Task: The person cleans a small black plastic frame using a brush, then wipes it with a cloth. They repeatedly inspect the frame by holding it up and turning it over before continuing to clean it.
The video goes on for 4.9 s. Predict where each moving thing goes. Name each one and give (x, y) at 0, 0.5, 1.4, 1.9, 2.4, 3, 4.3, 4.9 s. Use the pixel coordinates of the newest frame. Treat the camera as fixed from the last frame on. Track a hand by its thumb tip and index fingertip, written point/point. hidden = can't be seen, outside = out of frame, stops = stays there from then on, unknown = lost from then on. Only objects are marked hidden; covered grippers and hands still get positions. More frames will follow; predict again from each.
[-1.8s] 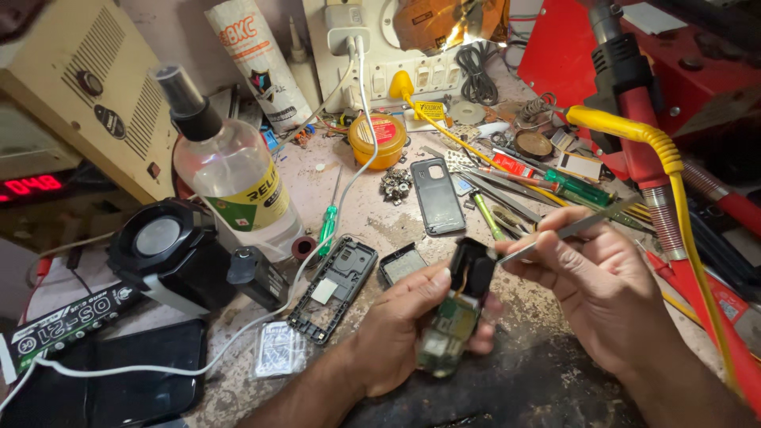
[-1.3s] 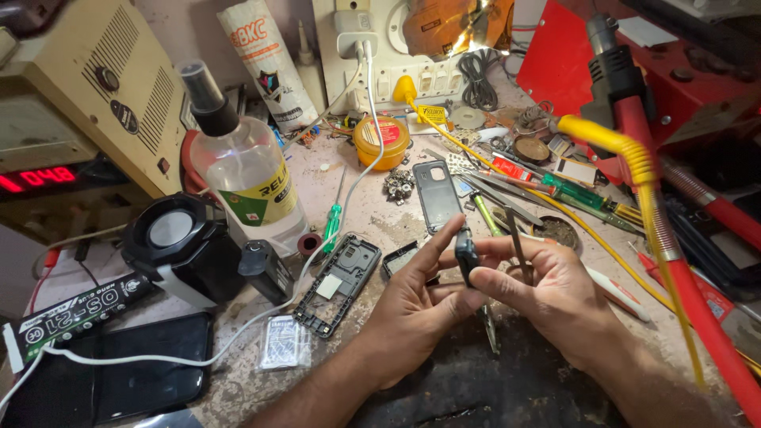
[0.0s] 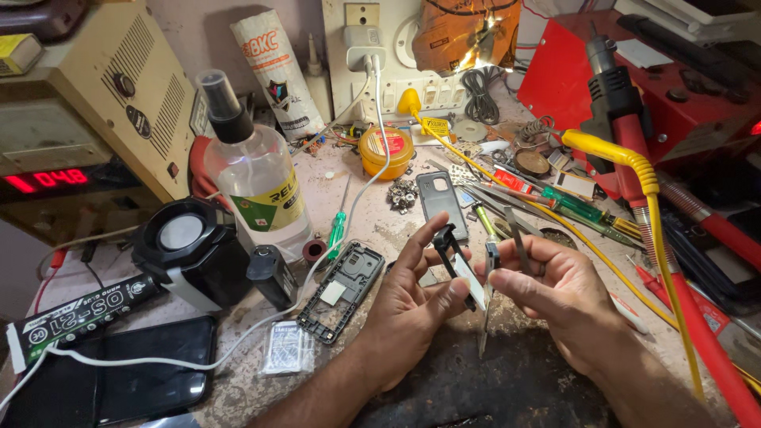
black phone front frame with screen window: (457, 264) (452, 261) (435, 251) (455, 261) (460, 281) (451, 287) (460, 310) (467, 318)
green phone circuit board: (487, 297) (487, 334) (523, 196) (524, 219) stops
flat metal tweezers: (518, 241) (527, 247) (539, 192) (520, 241) (492, 314) stops
white and orange toothbrush: (628, 314) (628, 314) (628, 314) (583, 282) (547, 257) (541, 273) (539, 330) (491, 304)
left hand: (466, 284)/(443, 216) (458, 278)/(434, 217) (441, 268)/(416, 214) (448, 279)/(418, 279) (462, 297)/(473, 246) (435, 273)/(476, 253) (493, 331)/(480, 307) (492, 343)/(479, 323)
right hand: (502, 277)/(494, 258) (473, 313)/(475, 273) (518, 216)/(537, 194) (540, 239)/(526, 215) (546, 270)/(552, 249) (565, 304)/(549, 263) (592, 365)/(546, 321) (548, 354)/(508, 311)

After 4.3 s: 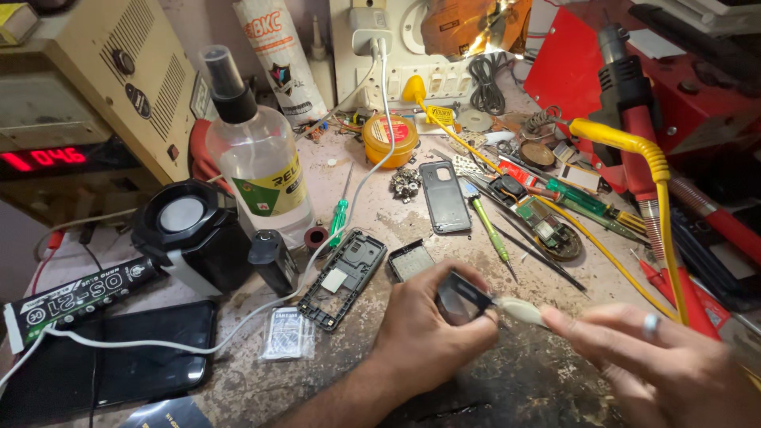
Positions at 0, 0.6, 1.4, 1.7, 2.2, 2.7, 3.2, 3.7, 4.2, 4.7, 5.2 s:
black phone front frame with screen window: (461, 298) (469, 306) (458, 300) (457, 297) (457, 296) (434, 301) (441, 303) (459, 309) (460, 309) (464, 324) (430, 350)
white and orange toothbrush: (541, 319) (492, 292) (505, 305) (508, 303) (534, 279) (480, 285) (487, 269) (493, 263) (489, 282) (501, 269) (514, 271)
black phone keypad section: (411, 262) (411, 262) (411, 262) (411, 262) (411, 262) (411, 262) (411, 262) (411, 262) (411, 262) (411, 262) (430, 260)
left hand: (495, 319)/(482, 295) (493, 331)/(481, 311) (494, 317)/(498, 292) (489, 309)/(482, 291) (486, 297)/(470, 296) (462, 293)/(458, 271) (465, 319)/(463, 284) (477, 346)/(484, 296) (476, 343)/(479, 270) (471, 358)/(450, 288) (435, 293)/(405, 215)
right hand: (592, 355)/(547, 311) (549, 343)/(510, 300) (552, 338)/(519, 300) (576, 343)/(527, 301) (586, 326)/(547, 280) (522, 319)/(495, 281) (519, 308)/(504, 270) (547, 306)/(513, 265) (541, 324)/(506, 285) (527, 308)/(508, 260) (530, 298)/(527, 266)

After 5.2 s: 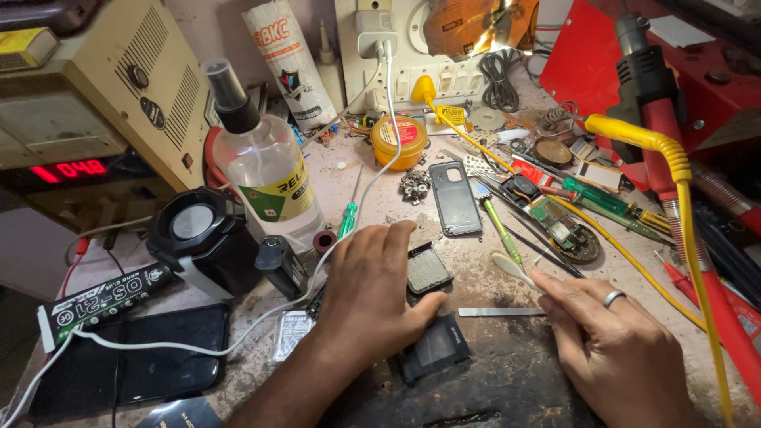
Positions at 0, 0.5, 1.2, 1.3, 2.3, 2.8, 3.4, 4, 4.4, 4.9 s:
white and orange toothbrush: (523, 276) (551, 267) (495, 266) (501, 271) (497, 268) (510, 271) hidden hidden hidden hidden
black phone keypad section: (427, 269) (482, 288) (433, 312) (442, 308) (417, 282) (434, 283) (458, 295) (440, 277) (454, 275) (479, 282)
left hand: (441, 298)/(410, 220) (490, 333)/(480, 236) (473, 310)/(467, 276) (467, 324)/(463, 267) (461, 300)/(455, 268) (461, 283)/(462, 252) (459, 279)/(501, 261) (478, 314)/(468, 225) (487, 317)/(465, 238) (487, 320)/(470, 255)
right hand: (541, 304)/(537, 271) (567, 299)/(561, 264) (538, 305)/(521, 269) (536, 306)/(531, 271) (533, 301)/(528, 266) (534, 282)/(528, 254) (485, 302)/(484, 261) (512, 299)/(502, 255) (522, 283)/(514, 245) (536, 271)/(533, 238)

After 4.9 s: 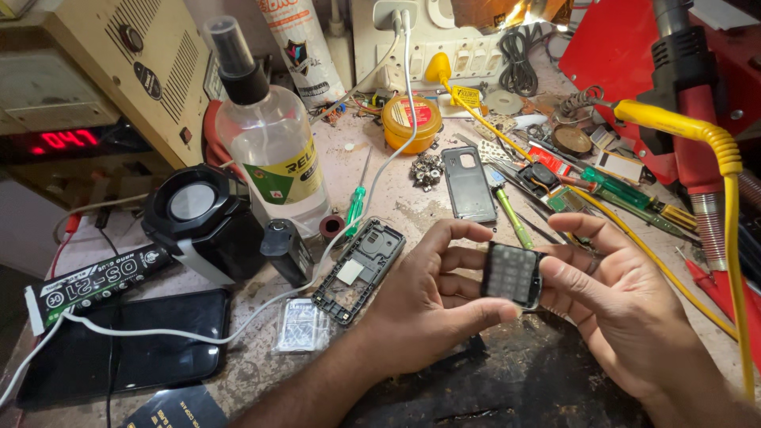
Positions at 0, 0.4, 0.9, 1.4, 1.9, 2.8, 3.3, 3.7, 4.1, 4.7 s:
black phone front frame with screen window: (461, 354) (461, 354) (484, 297) (521, 220) (520, 222) (527, 221) (526, 218) (524, 216) (519, 222) (519, 235)
black phone keypad section: (511, 276) (430, 237) (440, 247) (462, 269) (462, 266) (470, 266) (473, 267) (473, 268) (473, 275) (461, 265)
left hand: (507, 315)/(489, 244) (421, 208)/(427, 203) (424, 217)/(447, 215) (450, 230)/(474, 230) (465, 249)/(475, 225) (461, 238)/(478, 217) (459, 237)/(476, 217) (459, 238)/(476, 218) (474, 254)/(471, 215) (472, 265)/(485, 222)
right hand: (557, 263)/(553, 227) (485, 326)/(484, 281) (507, 336)/(499, 265) (547, 233)/(541, 174) (541, 246)/(552, 181) (529, 260)/(554, 179) (524, 263)/(554, 164) (528, 267)/(558, 175) (514, 272)/(545, 178) (535, 272)/(551, 176)

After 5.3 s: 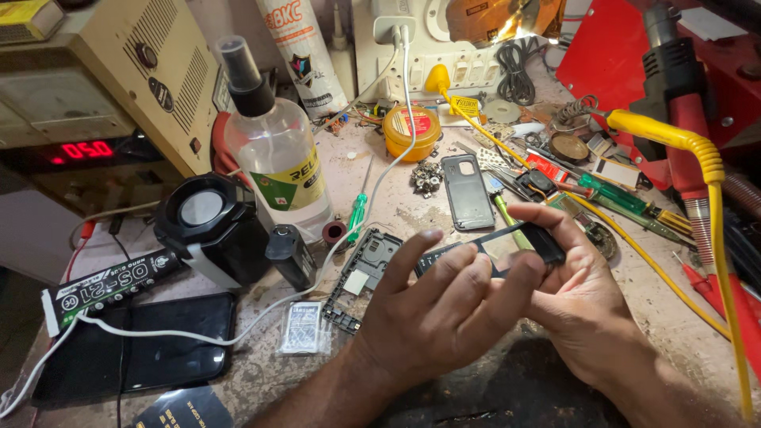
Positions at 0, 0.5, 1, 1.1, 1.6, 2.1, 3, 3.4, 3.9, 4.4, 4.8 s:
black phone front frame with screen window: (517, 247) (540, 240) (538, 259) (536, 262) (557, 236) (535, 249) (526, 266) (509, 284) hidden hidden hidden
black phone keypad section: (446, 262) (465, 263) (462, 274) (461, 277) (476, 255) (474, 275) (466, 241) (472, 248) (496, 278) (492, 278) (486, 288)
left hand: (502, 289)/(531, 258) (473, 263)/(478, 236) (453, 248)/(475, 229) (450, 249)/(472, 232) (494, 297)/(472, 227) (502, 319)/(486, 238) (488, 284)/(469, 210) (474, 282)/(466, 211) (496, 320)/(501, 237) (469, 293)/(494, 237) (468, 274)/(491, 259)
right hand: (505, 288)/(519, 215) (513, 283)/(550, 203) (512, 308)/(557, 228) (510, 311)/(555, 232) (526, 278)/(574, 199) (512, 295)/(547, 205) (486, 286)/(480, 253) (501, 295)/(509, 260) (534, 266)/(511, 256) (535, 262)/(520, 247) (529, 270)/(515, 259)

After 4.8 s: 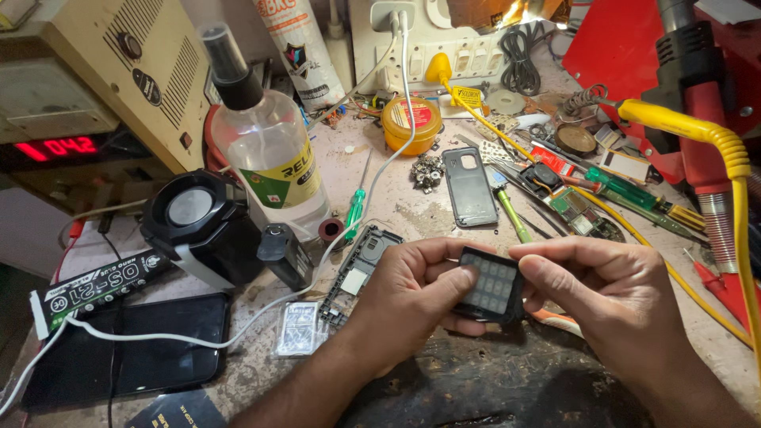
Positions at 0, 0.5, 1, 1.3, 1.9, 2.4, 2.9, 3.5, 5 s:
black phone keypad section: (490, 287) (490, 297) (486, 301) (486, 300) (482, 305) (470, 274) (480, 276) (479, 274) (484, 261)
left hand: (471, 273)/(495, 257) (478, 276)/(494, 277) (472, 278)/(490, 276) (477, 281)/(495, 275) (477, 285)/(496, 277) (466, 266)/(478, 244) (478, 275)/(470, 254) (471, 268)/(462, 255) (438, 237)/(444, 238)
right hand: (535, 268)/(520, 256) (509, 279)/(511, 266) (507, 278)/(511, 264) (505, 278)/(509, 263) (499, 285)/(506, 271) (503, 286)/(492, 254) (501, 284)/(497, 245) (522, 282)/(497, 244) (523, 268)/(509, 242)

